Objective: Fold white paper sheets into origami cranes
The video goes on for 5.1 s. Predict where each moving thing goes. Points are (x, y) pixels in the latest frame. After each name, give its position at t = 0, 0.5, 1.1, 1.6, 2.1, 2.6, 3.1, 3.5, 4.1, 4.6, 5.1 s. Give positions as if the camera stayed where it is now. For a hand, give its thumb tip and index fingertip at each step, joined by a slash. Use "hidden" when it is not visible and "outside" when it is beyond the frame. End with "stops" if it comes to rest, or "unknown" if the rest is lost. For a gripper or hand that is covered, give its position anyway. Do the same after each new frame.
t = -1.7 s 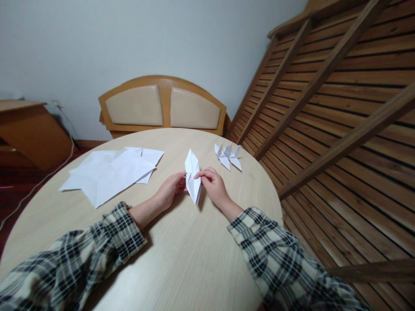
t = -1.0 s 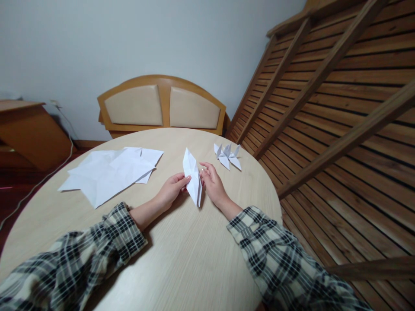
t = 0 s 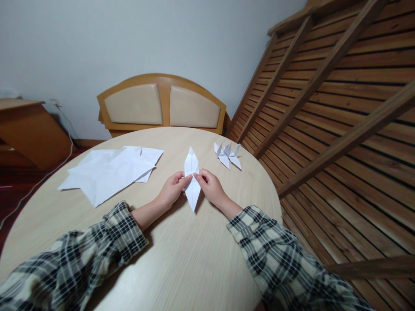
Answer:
partly folded white paper crane: (192, 179) (191, 180) (196, 175) (197, 172) (191, 168) (192, 168) (192, 161) (193, 181) (193, 185) (190, 183) (186, 181)
left hand: (192, 177)/(189, 182) (192, 178)/(190, 183) (194, 177)/(193, 182) (195, 179)/(191, 187) (190, 175)/(188, 182) (191, 174)/(189, 183) (191, 176)/(190, 173) (188, 175)/(187, 166) (190, 173)/(190, 180) (188, 175)/(188, 177) (186, 173)/(183, 178)
right hand: (194, 174)/(200, 182) (194, 175)/(200, 183) (199, 170)/(204, 180) (202, 167)/(205, 178) (195, 171)/(197, 180) (196, 172)/(200, 181) (197, 171)/(197, 171) (197, 176)/(195, 172) (199, 175)/(197, 171) (195, 180)/(190, 173) (192, 183)/(188, 179)

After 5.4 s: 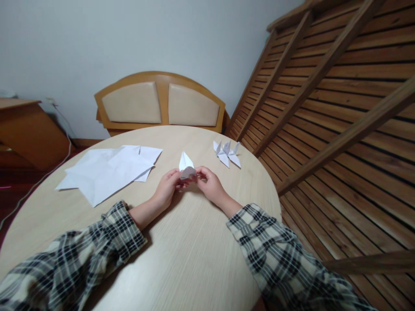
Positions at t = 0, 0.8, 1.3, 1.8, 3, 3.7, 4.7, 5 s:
partly folded white paper crane: (187, 168) (190, 166) (189, 167) (192, 170) (195, 189) (195, 174) (189, 167) (190, 168)
left hand: (186, 174)/(186, 177) (185, 168)/(192, 175) (192, 175)/(191, 178) (193, 177)/(194, 179) (198, 183)/(194, 199) (193, 175)/(193, 185) (187, 171)/(190, 178) (189, 171)/(191, 179)
right hand: (191, 177)/(191, 177) (195, 171)/(199, 177) (193, 173)/(198, 170) (193, 171)/(195, 171) (194, 170)/(198, 180) (212, 158)/(205, 176) (192, 175)/(194, 179) (191, 177)/(191, 181)

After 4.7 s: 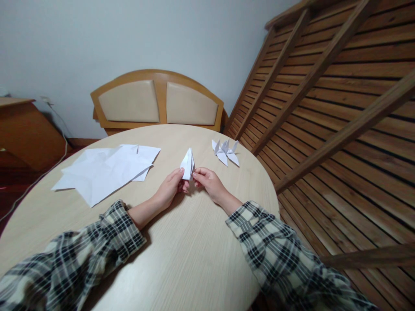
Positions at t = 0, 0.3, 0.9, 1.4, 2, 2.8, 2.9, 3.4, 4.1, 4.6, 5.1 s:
partly folded white paper crane: (188, 166) (189, 167) (193, 165) (191, 165) (189, 165) (188, 165) (188, 166) (187, 173) (189, 178) (188, 189) (189, 190)
left hand: (186, 169)/(189, 176) (187, 170)/(190, 178) (188, 170)/(190, 176) (191, 174)/(191, 175) (190, 173)/(189, 174) (189, 174)/(183, 164) (190, 173)/(188, 170) (187, 169)/(187, 179) (189, 173)/(190, 181) (190, 173)/(190, 185) (191, 173)/(189, 185)
right hand: (191, 174)/(193, 178) (190, 176)/(190, 179) (193, 172)/(195, 175) (192, 172)/(197, 178) (193, 170)/(193, 167) (192, 172)/(197, 174) (192, 173)/(197, 174) (187, 178)/(194, 182) (188, 176)/(191, 184) (186, 185)/(192, 191) (186, 185)/(193, 190)

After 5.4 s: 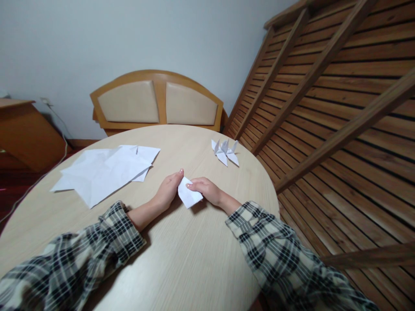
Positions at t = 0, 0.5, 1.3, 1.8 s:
partly folded white paper crane: (189, 193) (189, 180) (189, 171) (187, 168)
left hand: (187, 170)/(182, 184) (191, 174)/(192, 185) (194, 179)/(193, 183) (192, 176)/(190, 179)
right hand: (185, 187)/(192, 193) (188, 176)/(190, 184) (190, 173)/(196, 175) (190, 174)/(194, 169)

